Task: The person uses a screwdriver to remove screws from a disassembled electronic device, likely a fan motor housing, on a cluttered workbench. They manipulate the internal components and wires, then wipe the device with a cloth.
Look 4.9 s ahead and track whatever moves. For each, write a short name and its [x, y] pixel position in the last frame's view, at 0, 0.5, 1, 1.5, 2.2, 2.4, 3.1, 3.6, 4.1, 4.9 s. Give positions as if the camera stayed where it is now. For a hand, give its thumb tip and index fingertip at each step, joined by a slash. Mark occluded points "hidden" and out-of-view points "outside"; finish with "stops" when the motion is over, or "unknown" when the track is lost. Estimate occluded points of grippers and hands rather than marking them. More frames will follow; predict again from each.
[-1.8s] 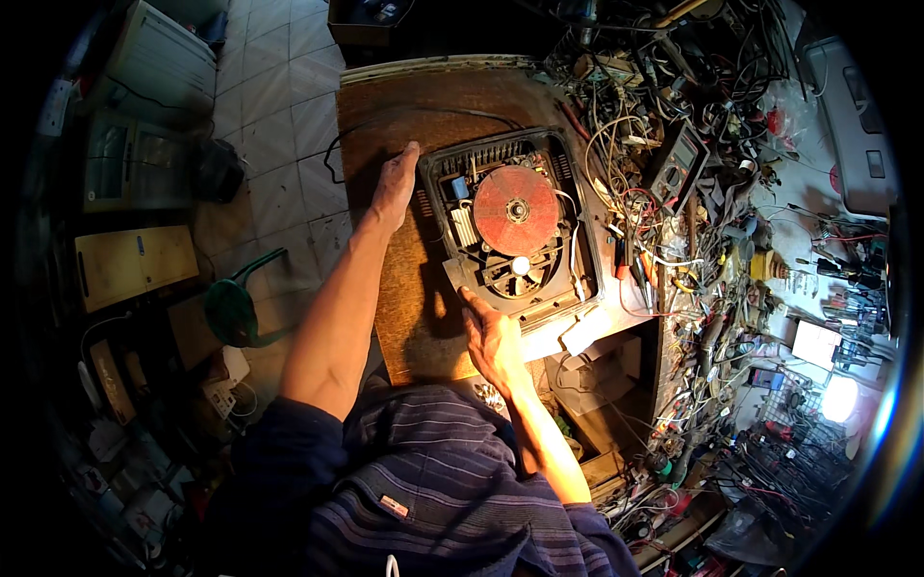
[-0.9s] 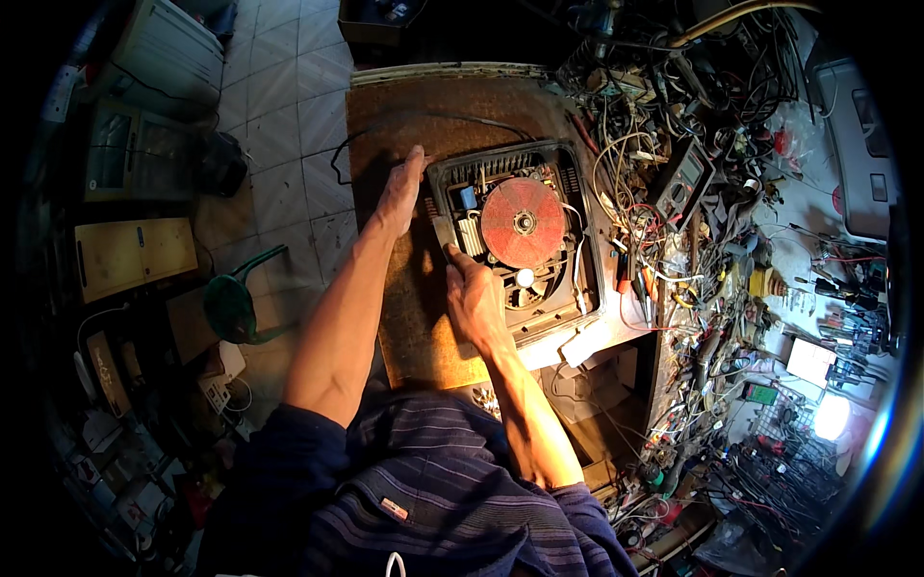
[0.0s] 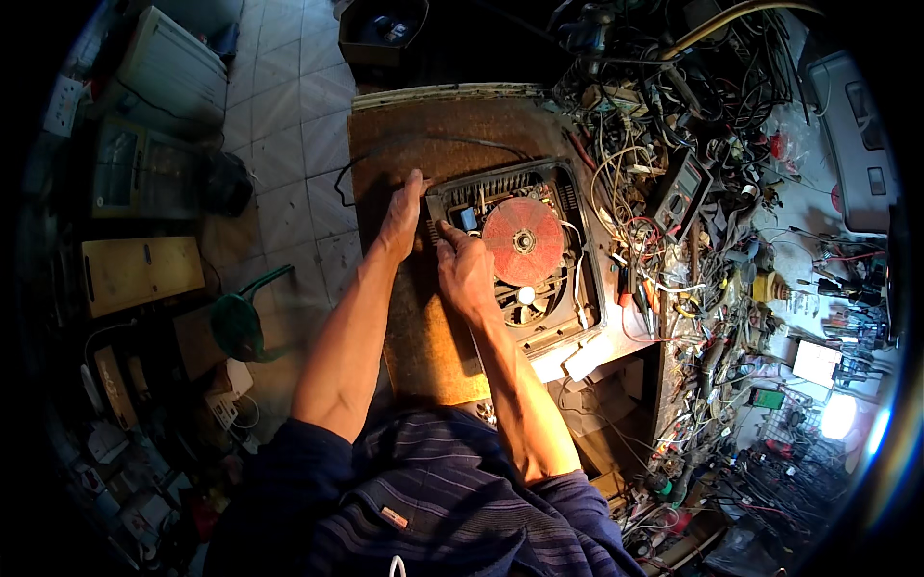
open black induction cooker base with copper coil: [518, 260] [518, 261] [517, 262] [513, 259] [499, 267] [488, 277] [475, 275] [487, 278] [487, 277] [493, 274]
flat metal scraper knife: [439, 222] [497, 271] [517, 359] [507, 364] [559, 349] [561, 343] [575, 273] [573, 331] [541, 356] [440, 371]
left hand: [413, 181]/[424, 181] [424, 177]/[429, 178] [449, 200]/[438, 171] [438, 169]/[423, 173] [420, 211]/[405, 202] [398, 238]/[388, 236] [390, 336]/[391, 332] [421, 348]/[416, 345] [398, 368]/[401, 362] [414, 279]/[404, 279]
right hand: [446, 241]/[447, 222] [500, 295]/[501, 272] [519, 386]/[521, 368] [508, 390]/[513, 369] [546, 362]/[543, 360] [553, 356]/[551, 355] [580, 278]/[577, 268] [581, 346]/[583, 341] [560, 370]/[554, 350] [477, 403]/[467, 392]

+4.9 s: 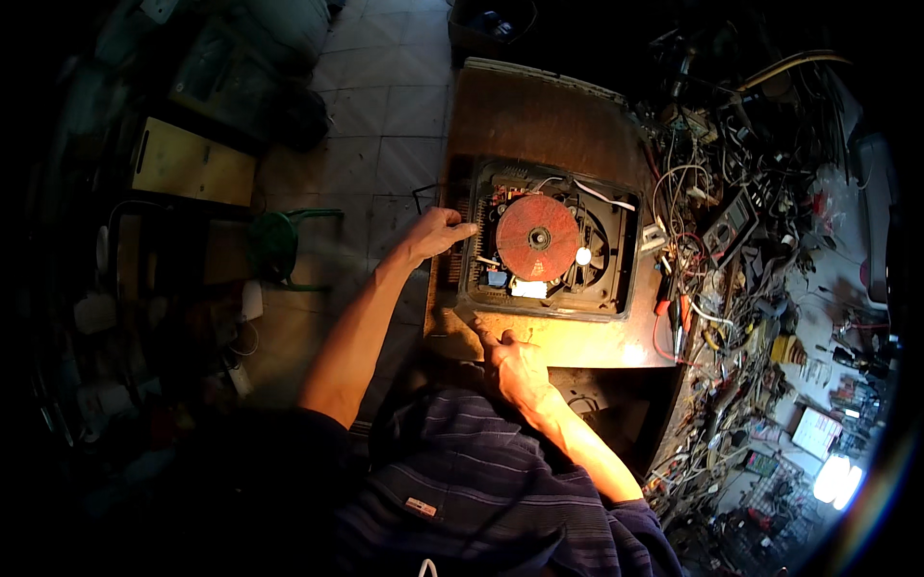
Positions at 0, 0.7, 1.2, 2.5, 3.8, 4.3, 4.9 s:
right hand: [499, 362]/[492, 350] [455, 360]/[479, 324] [468, 360]/[489, 328] [499, 360]/[488, 320] [457, 356]/[464, 327] stops

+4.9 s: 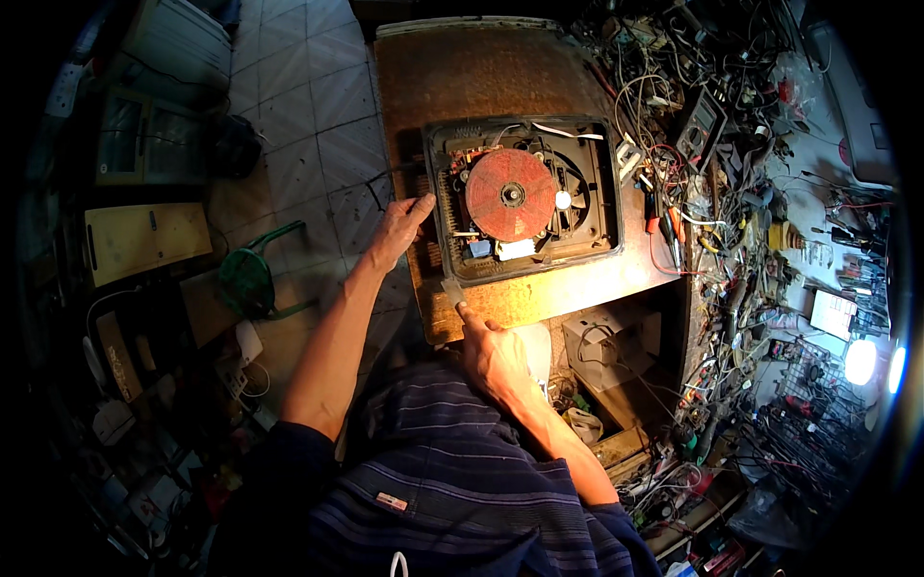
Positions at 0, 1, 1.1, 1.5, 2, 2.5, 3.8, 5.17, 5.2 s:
flat metal scraper knife: [456, 299] [443, 260] [442, 256] [435, 206] [463, 273] [455, 239] [461, 259] [447, 190] [452, 207]
left hand: [431, 195]/[432, 220] [413, 185]/[424, 215] [412, 184]/[424, 215] [406, 192]/[413, 214] [420, 193]/[416, 222] [428, 199]/[423, 224] [430, 200]/[425, 225] [430, 204]/[435, 221] [431, 204]/[435, 223]
right hand: [469, 334]/[464, 305] [451, 294]/[452, 265] [450, 291]/[450, 264] [442, 234]/[442, 214] [470, 311]/[468, 283] [462, 269]/[461, 250] [469, 293]/[468, 268] [456, 224]/[458, 199] [460, 242]/[463, 214]

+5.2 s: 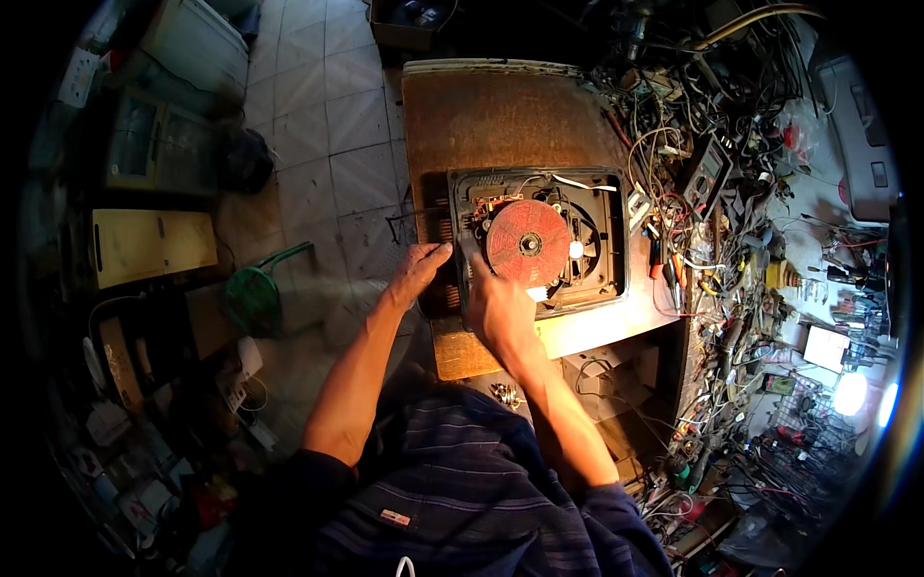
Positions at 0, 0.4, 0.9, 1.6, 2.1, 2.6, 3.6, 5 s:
flat metal scraper knife: [472, 252] [478, 332] [465, 304] [476, 305] [477, 313] [472, 297] [571, 295] [639, 302]
gray cloth: [755, 203] [755, 203] [755, 203] [755, 203] [755, 203] [755, 203] [755, 203] [784, 219]
left hand: [450, 246]/[452, 263] [449, 245]/[450, 262] [445, 237]/[424, 260] [444, 236]/[424, 263] [446, 239]/[424, 261] [450, 239]/[439, 265] [486, 278]/[465, 266] [376, 311]/[355, 298]
right hand: [478, 287]/[482, 259] [482, 379]/[486, 340] [469, 340]/[469, 309] [479, 335]/[482, 313] [475, 361]/[483, 318] [472, 342]/[481, 301] [560, 320]/[565, 295] [726, 210]/[735, 203]

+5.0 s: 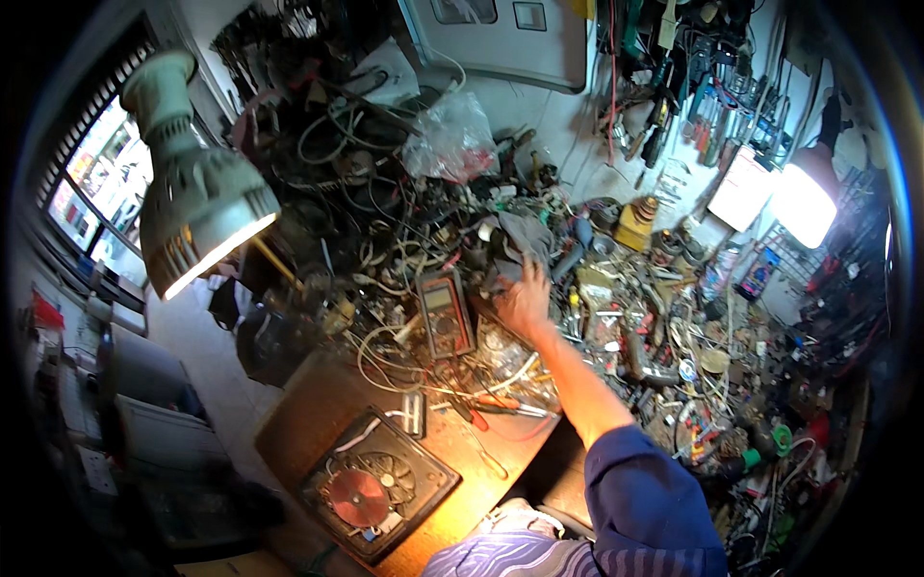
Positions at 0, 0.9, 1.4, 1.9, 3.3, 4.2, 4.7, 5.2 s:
gray cloth: [523, 245] [529, 508] [590, 459] [607, 437] [679, 442] [669, 454] stops
left hand: [347, 565]/[337, 562] [493, 484]/[477, 447] [556, 442]/[535, 416] [575, 425]/[551, 408] [629, 469]/[625, 441] [613, 477]/[607, 455] [635, 476]/[626, 451] [628, 476]/[621, 452]
right hand: [498, 299]/[501, 279] [497, 537]/[489, 523] [752, 320]/[758, 319] [742, 286]/[749, 286] [633, 446]/[626, 442] [634, 452]/[631, 450] stops

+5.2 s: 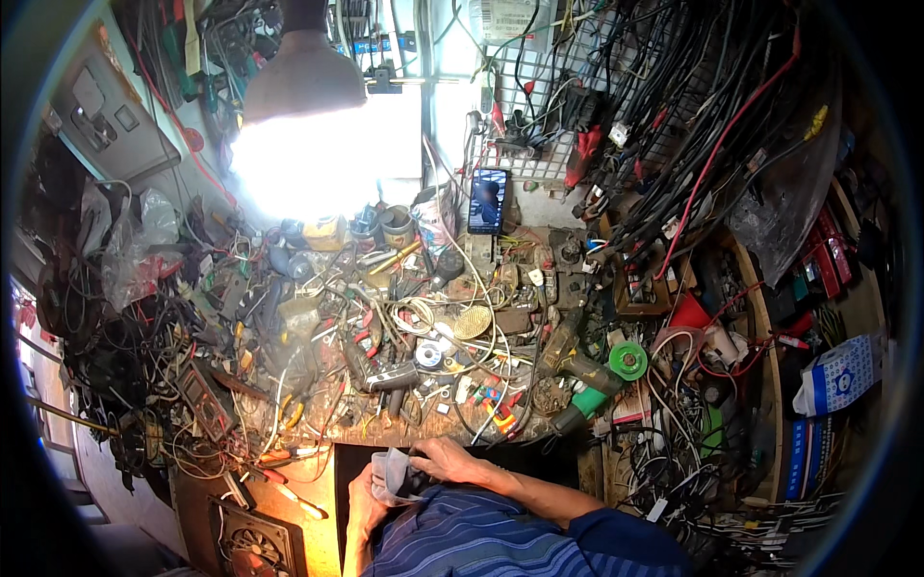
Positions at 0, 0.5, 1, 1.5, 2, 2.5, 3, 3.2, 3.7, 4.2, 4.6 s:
gray cloth: [393, 476] [390, 480] [396, 472] [392, 471] [385, 468] [384, 462] [381, 460] [382, 466] [351, 514] [351, 552] [340, 561]
left hand: [408, 489]/[391, 468] [403, 483]/[388, 461] [402, 484]/[393, 471] [393, 483]/[388, 477] [392, 481]/[386, 472] [392, 478]/[387, 463] [390, 478]/[384, 462] [388, 484]/[385, 472] [358, 529]/[359, 518] [340, 565]/[342, 556] [331, 562]/[333, 553]
right hand: [412, 460]/[413, 451] [398, 477]/[380, 446] [407, 470]/[400, 462] [395, 468]/[387, 454] [390, 463]/[386, 454] [388, 457]/[382, 444] [397, 448]/[392, 442] [392, 454]/[409, 455] [365, 518]/[381, 512] [373, 547]/[367, 538] [349, 563]/[354, 556]

